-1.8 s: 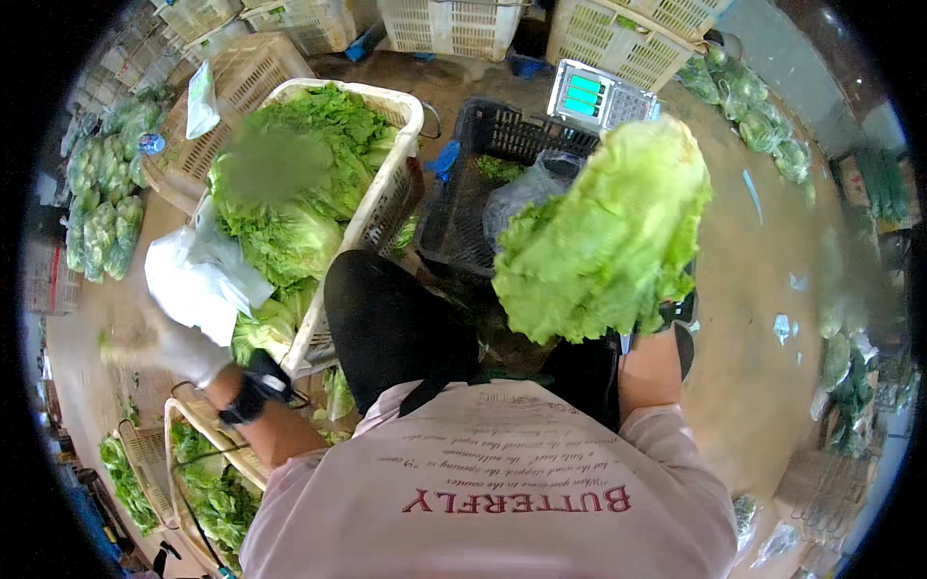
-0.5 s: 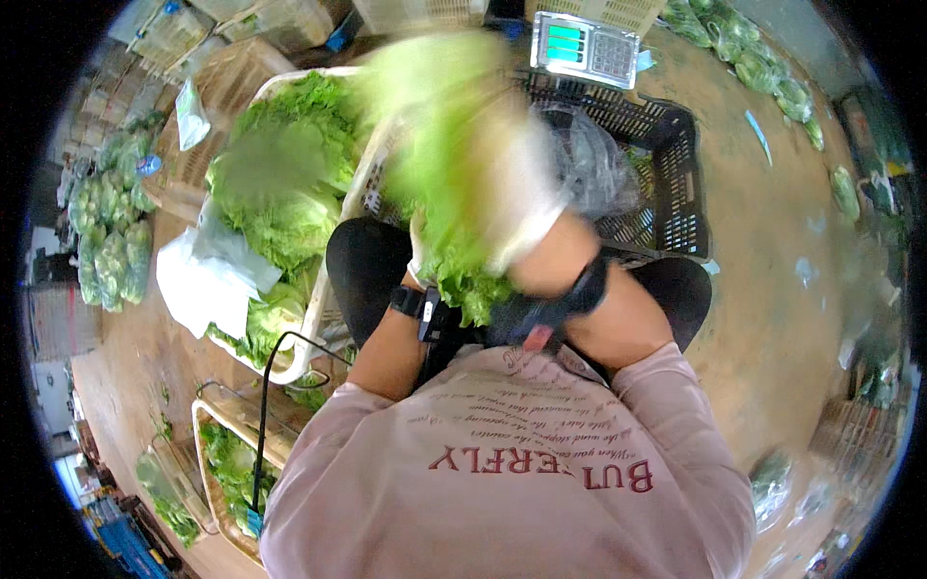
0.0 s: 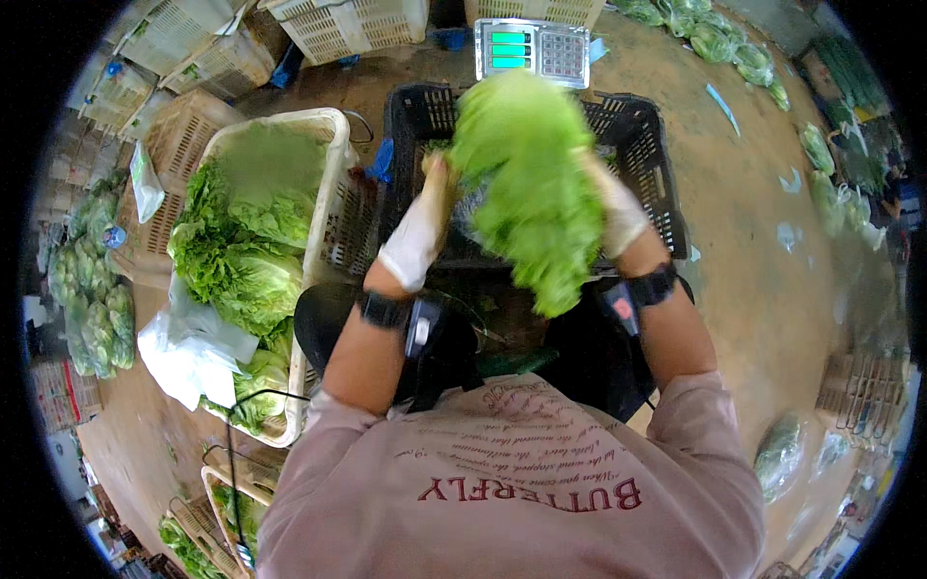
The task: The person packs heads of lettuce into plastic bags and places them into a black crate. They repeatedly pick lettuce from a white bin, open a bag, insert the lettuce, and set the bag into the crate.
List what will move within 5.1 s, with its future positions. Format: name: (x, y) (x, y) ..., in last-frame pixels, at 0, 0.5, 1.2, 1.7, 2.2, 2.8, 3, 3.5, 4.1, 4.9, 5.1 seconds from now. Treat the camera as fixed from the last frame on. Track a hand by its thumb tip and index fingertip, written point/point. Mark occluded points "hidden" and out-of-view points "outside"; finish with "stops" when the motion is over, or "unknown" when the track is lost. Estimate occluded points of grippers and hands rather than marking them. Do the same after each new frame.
long green lettuce head: (533, 181) (654, 164) (545, 171) (544, 181) (524, 188) stops
green lettuce head: hidden hidden hidden (227, 237) (227, 237) (235, 220) (210, 224) (151, 240) (229, 369) (359, 310) (326, 316)
clear plastic bag: (471, 210) (522, 188) (531, 164) (529, 186) (495, 205) (486, 203) (478, 203) (512, 198) stops
loose lettuce leaf: hidden hidden hidden hidden hidden hidden hidden hidden hidden (533, 172) (231, 529)
left hand: (434, 157)/(474, 153) (502, 200)/(498, 195) (477, 177)/(476, 214) (231, 294)/(212, 261) (306, 230)/(304, 174) (279, 236)/(280, 190) (247, 221)/(238, 187) (218, 180)/(236, 166) (357, 256)/(392, 225) (366, 240)/(390, 217) (348, 258)/(353, 228)
right hand: (574, 150)/(544, 147) (694, 148)/(659, 142) (568, 153)/(544, 164) (560, 188)/(563, 193) (526, 146)/(522, 138) (507, 152)/(505, 143) (503, 150)/(499, 142) (341, 215)/(360, 95) (479, 240)/(466, 193) (582, 112)/(527, 106) (279, 428)/(176, 301)

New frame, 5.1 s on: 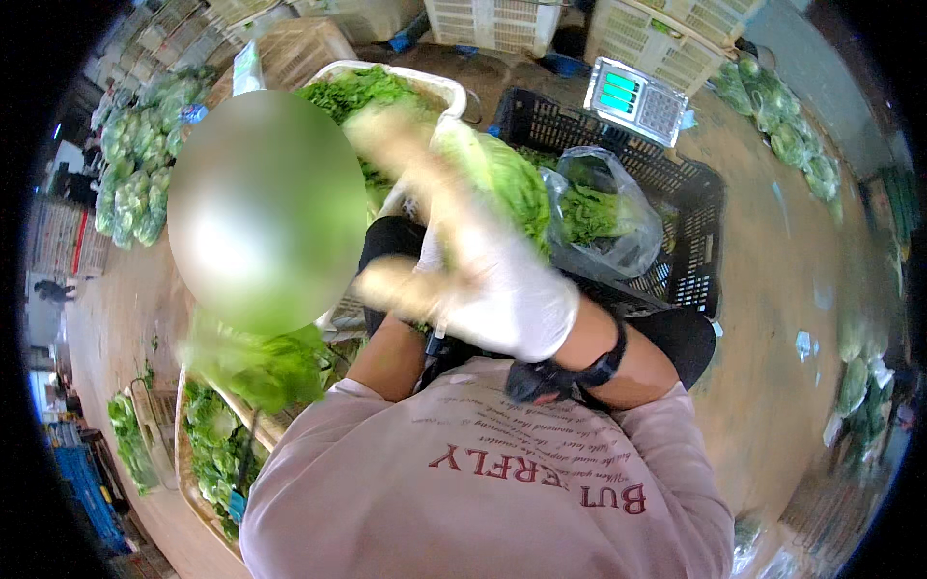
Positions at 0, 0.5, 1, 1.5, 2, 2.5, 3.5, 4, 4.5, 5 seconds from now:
green lettuce head: (500, 188) (585, 235) (711, 181) (563, 165) (586, 189) (566, 209) stops
green lettuce head: (342, 203) (342, 203) (342, 203) (342, 203) (342, 203) (342, 203) (523, 223) (521, 267) (504, 281) (520, 240)
clear plastic bag: (601, 214) (601, 214) (601, 214) (588, 179) (550, 183) (617, 212) stops
left hand: (451, 199)/(457, 180) (507, 187)/(517, 158) (580, 209)/(524, 153) (532, 152)/(541, 140) (582, 174)/(589, 164) (434, 145)/(447, 130) (494, 197)/(478, 145) (524, 259)/(516, 199) (482, 228)/(500, 225) (469, 217)/(472, 173)
right hand: (374, 282)/(370, 114) (621, 209)/(590, 198) (752, 197)/(731, 177) (577, 212)/(562, 166) (572, 234)/(567, 215) (659, 246)/(662, 246) (541, 245)/(564, 194) (533, 200)/(545, 186) (445, 134)/(443, 122) (533, 214)/(535, 159)

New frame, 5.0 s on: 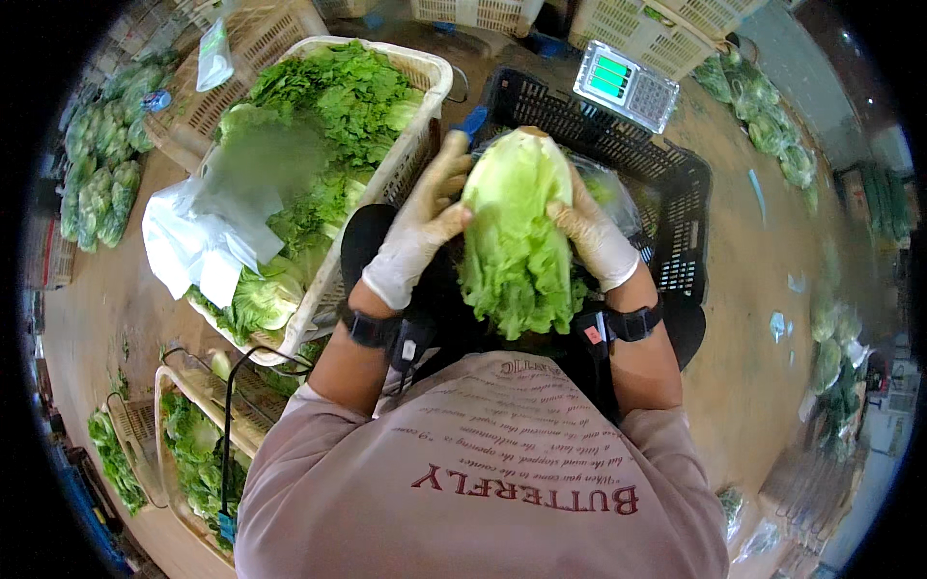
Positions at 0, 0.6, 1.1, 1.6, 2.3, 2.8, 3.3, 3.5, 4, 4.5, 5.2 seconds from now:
green lettuce head: (519, 232) (505, 262) (481, 220) (629, 171) (546, 166) (599, 126) (555, 189) (547, 184) (557, 148) hidden hidden
clear plastic bag: (605, 200) (605, 200) (605, 200) (552, 182) (566, 172) (619, 134) (574, 193) (570, 180) (582, 156) (551, 162) (548, 171)
loose lettuce leaf: hidden (572, 253) (172, 315) hidden hidden hidden hidden hidden hidden hidden hidden
left hand: (470, 210)/(465, 158) (474, 215)/(504, 215) (409, 208)/(442, 201) (503, 172)/(483, 166) (483, 123)/(498, 121) (541, 18)/(566, 46) (508, 137)/(520, 147) (507, 144)/(512, 157) (485, 114)/(477, 129) (499, 128)/(494, 122) (229, 125)/(189, 125)
right hand: (543, 207)/(536, 145) (539, 179)/(536, 178) (354, 259)/(382, 106) (616, 199)/(628, 141) (606, 197)/(609, 189) (727, 213)/(721, 208) (643, 280)/(642, 280) (623, 248)/(623, 230) (582, 209)/(580, 192) stops

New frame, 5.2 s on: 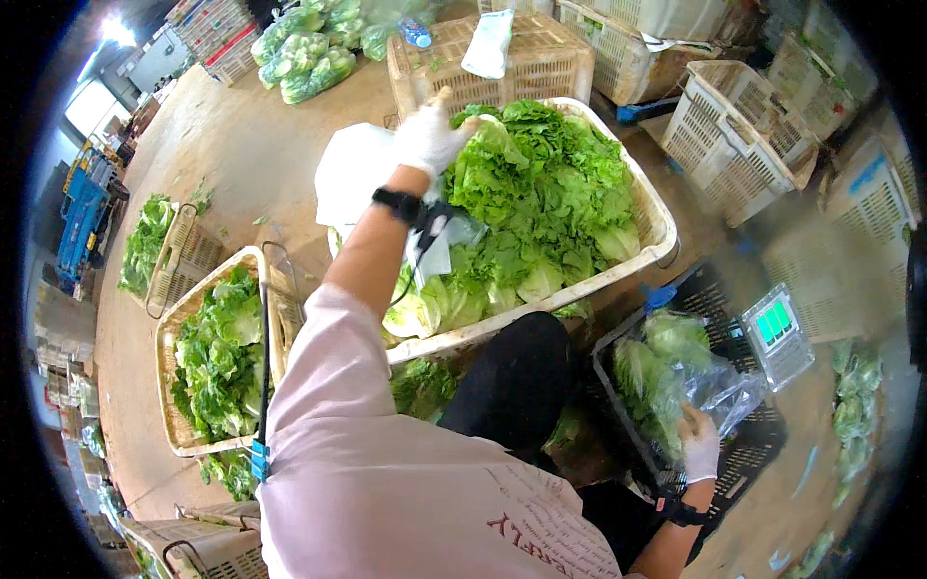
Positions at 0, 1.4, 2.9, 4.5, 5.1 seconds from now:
leafy green lettuce head: (420, 307) (420, 307) (420, 307) (378, 272) (406, 279)
small green lettuce head: (487, 168) (549, 174) (613, 207) stops
stack of white plastic bags: (369, 188) (369, 188) (478, 370) (425, 381) (425, 381)
left hand: (473, 135)/(435, 99) (515, 176)/(494, 124) (427, 450)/(443, 431) (363, 306)/(397, 272) (415, 323)/(442, 300)
right hand: (679, 424)/(686, 407) (671, 426)/(674, 410) (662, 453)/(669, 434) (650, 425)/(654, 411) (645, 424)/(651, 408)

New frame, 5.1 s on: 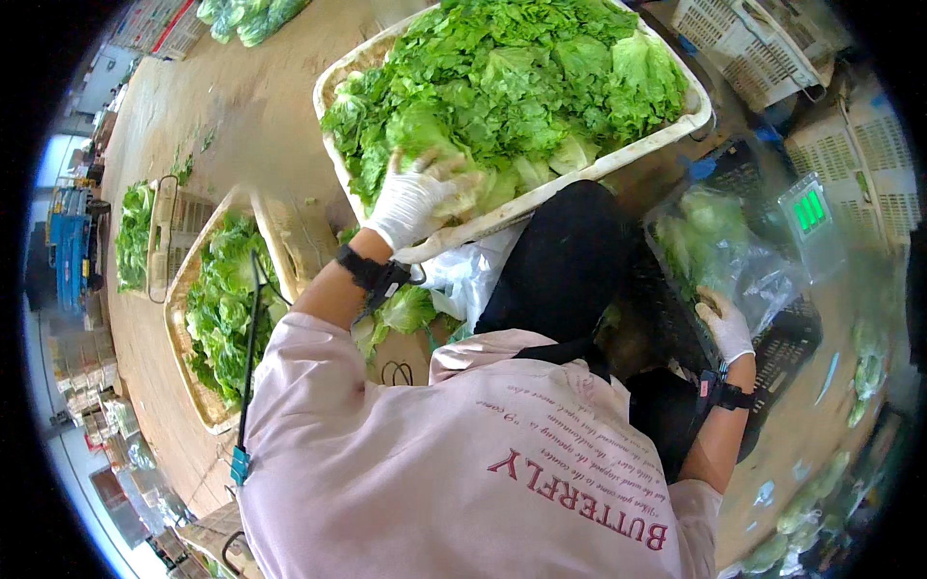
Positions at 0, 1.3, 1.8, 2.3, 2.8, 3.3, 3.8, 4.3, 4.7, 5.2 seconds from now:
leafy green lettuce head: (432, 159) (697, 324) (696, 311) (686, 311) (672, 315) (658, 317) (656, 227) (745, 172) (769, 270) (718, 273)
clear plastic bag: (721, 261) (818, 319) (818, 319) (818, 319) (818, 319) (818, 319) (818, 319) (751, 278) (752, 326) (742, 316)
loose lettuce leaf: hidden hidden hidden hidden (718, 330) (793, 318) hidden hidden hidden hidden
left hand: (447, 209)/(475, 178) (684, 229)/(692, 186) (675, 278)/(680, 250) (676, 290)/(683, 261) (676, 305)/(683, 272) (651, 290)/(662, 275) (592, 193)/(604, 183) (717, 138)/(711, 132) (762, 232)/(755, 233) (712, 237)/(708, 246)
right hand: (701, 308)/(703, 290) (800, 307)/(750, 216) (723, 291)/(735, 236) (739, 289)/(764, 245) (728, 277)/(737, 288) (840, 265)/(823, 259) (778, 239)/(800, 226) (772, 276)/(765, 276) (746, 349)/(742, 344) (735, 315)/(738, 316)

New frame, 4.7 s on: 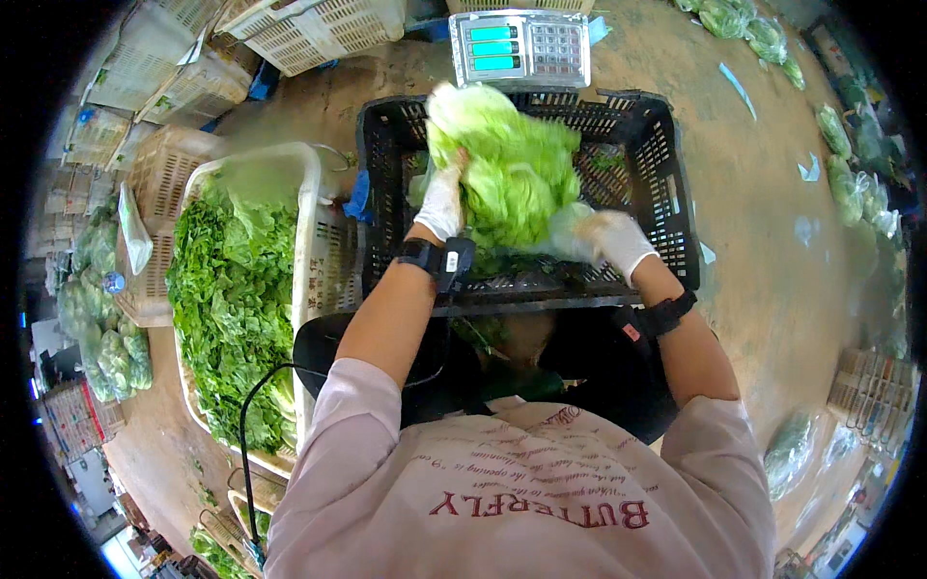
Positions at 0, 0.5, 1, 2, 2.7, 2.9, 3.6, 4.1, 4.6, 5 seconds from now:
leafy green lettuce head: (504, 166) (485, 222) (482, 199) (493, 194) (486, 198) (508, 202) (344, 176) (299, 174) (224, 214) (215, 242)
clear plastic bag: (550, 232) (543, 225) (553, 215) (540, 222) (537, 228) (548, 232) (512, 207) (506, 214) (492, 201) (513, 205)
left hand: (461, 148)/(471, 146) (451, 201)/(467, 203) (452, 198)/(468, 200) (393, 200)/(374, 195) (450, 178)/(447, 180) (467, 163)/(456, 174) (283, 191)/(291, 177) (248, 202)/(258, 189) (197, 251)/(206, 233) (205, 233)/(204, 224)
right hand: (587, 238)/(583, 233) (545, 223)/(559, 211) (597, 181)/(597, 176) (595, 160)/(607, 144) (565, 197)/(568, 193) (562, 209)/(566, 206) (528, 197)/(531, 195) (534, 220)/(532, 213) (433, 218)/(435, 208) (437, 219)/(436, 191)

